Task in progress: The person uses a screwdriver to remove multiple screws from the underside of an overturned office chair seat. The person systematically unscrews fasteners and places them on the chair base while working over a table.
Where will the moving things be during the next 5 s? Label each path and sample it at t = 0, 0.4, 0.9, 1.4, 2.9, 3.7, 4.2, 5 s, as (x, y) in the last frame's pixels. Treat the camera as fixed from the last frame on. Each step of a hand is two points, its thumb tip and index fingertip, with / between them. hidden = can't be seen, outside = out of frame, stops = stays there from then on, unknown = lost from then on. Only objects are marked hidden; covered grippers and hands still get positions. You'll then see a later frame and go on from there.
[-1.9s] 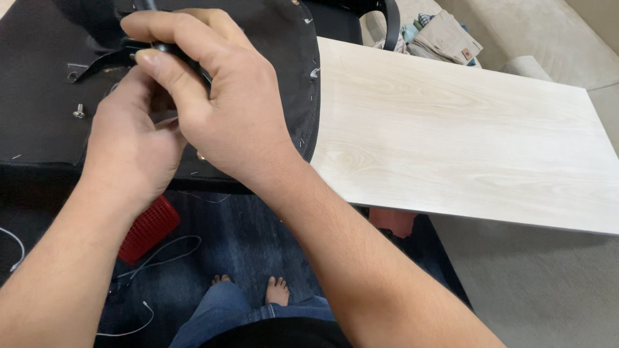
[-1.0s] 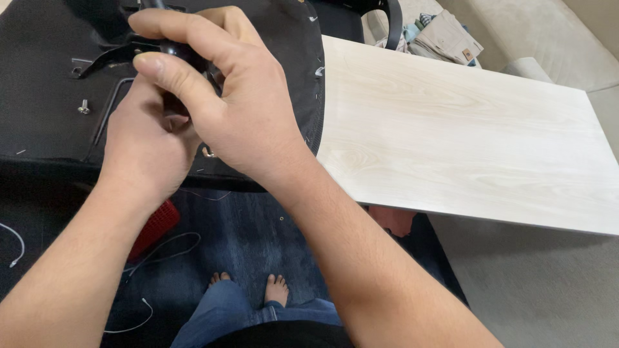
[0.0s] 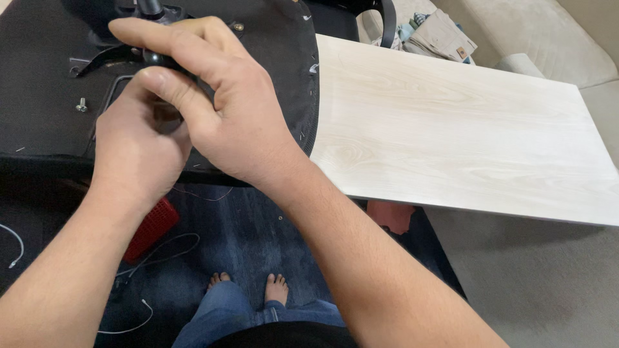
black-handled screwdriver: (166, 87) (173, 98) (177, 123) (191, 118) (172, 70) (174, 70) (184, 69) (195, 68)
left hand: (202, 110)/(189, 91) (203, 121)/(174, 112) (210, 129)/(195, 130) (208, 137)/(200, 114) (193, 87)/(176, 68) (207, 79)/(192, 71) (208, 80)/(192, 69) (227, 99)/(202, 73)
right hand: (148, 78)/(134, 40) (150, 113)/(141, 70) (170, 120)/(150, 80) (187, 129)/(168, 90) (126, 26)/outside outside outside outside/(165, 10)

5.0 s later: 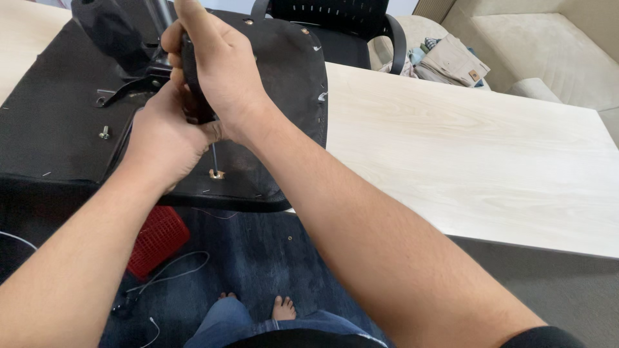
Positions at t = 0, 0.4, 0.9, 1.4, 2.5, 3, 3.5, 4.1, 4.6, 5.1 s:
brass-colored screw: (218, 174) (218, 173) (220, 176) (218, 177) (213, 182) (206, 179) (206, 179) (201, 174) (199, 169) (201, 169)
left hand: (231, 127)/(209, 105) (228, 120)/(196, 97) (212, 107)/(200, 99) (216, 113)/(209, 107) (211, 107)/(194, 96) (218, 113)/(210, 110) (217, 116)/(201, 93) (221, 121)/(208, 110) (225, 119)/(219, 110) (226, 120)/(223, 110)
right hand: (187, 4)/(173, 53) outside/(167, 44) (145, 29)/(175, 45) (163, 55)/(177, 48) (177, 52)/(153, 39) (161, 42)/(187, 49) (161, 39)/(200, 63) (175, 41)/(210, 71) (188, 60)/(220, 83) (199, 75)/(187, 64)

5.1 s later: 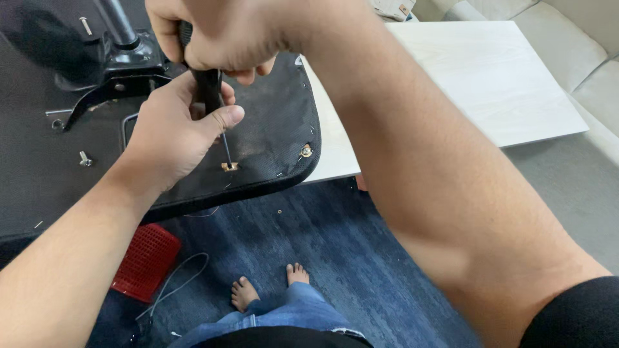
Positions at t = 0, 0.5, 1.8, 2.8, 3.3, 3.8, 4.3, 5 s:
black-handled screwdriver: (212, 95) (216, 91) (191, 87) (195, 92) (203, 88) (205, 90) (203, 90) (224, 82)
left hand: (242, 110)/(233, 99) (240, 102)/(233, 92) (221, 92)/(219, 87) (230, 101)/(215, 94) (240, 101)/(217, 87) (235, 101)/(211, 88) (235, 99)/(216, 83) (238, 137)/(220, 115)
right hand: (211, 65)/(189, 53) (214, 34)/(182, 43) (162, 13)/outside (149, 36)/(147, 14) (159, 22)/(146, 10) (164, 34)/(146, 8) (158, 29)/(137, 8) outside

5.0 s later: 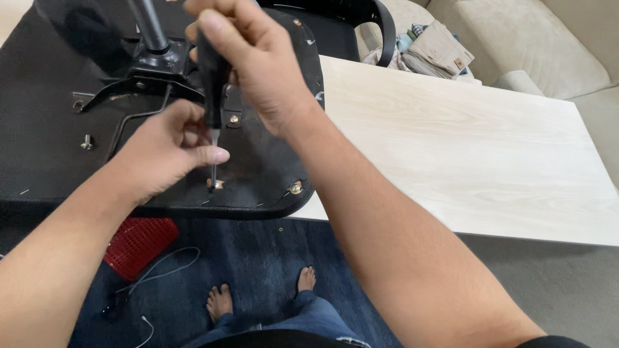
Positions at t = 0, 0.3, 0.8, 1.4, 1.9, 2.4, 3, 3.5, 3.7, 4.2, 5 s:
black-handled screwdriver: (214, 102) (283, 95) (269, 125) (265, 132) (267, 145) (279, 164) (224, 174) hidden hidden hidden hidden
left hand: (225, 154)/(214, 129) (218, 186)/(217, 183) (214, 187)/(208, 186) (214, 175)/(199, 180) (210, 174)/(195, 192) (215, 178)/(204, 186) (211, 178)/(203, 188) (203, 176)/(196, 188) (201, 179)/(195, 192) (208, 187)/(198, 181) (214, 190)/(200, 188)
right hand: (211, 23)/(198, 13) (317, 14)/(307, 10) (304, 64)/(293, 58) (297, 74)/(287, 71) (298, 90)/(290, 89) (286, 102)/(274, 102) (206, 204)/(222, 189) (209, 192)/(212, 181) (217, 189)/(213, 185) (210, 185)/(205, 176) (205, 181)/(222, 185)

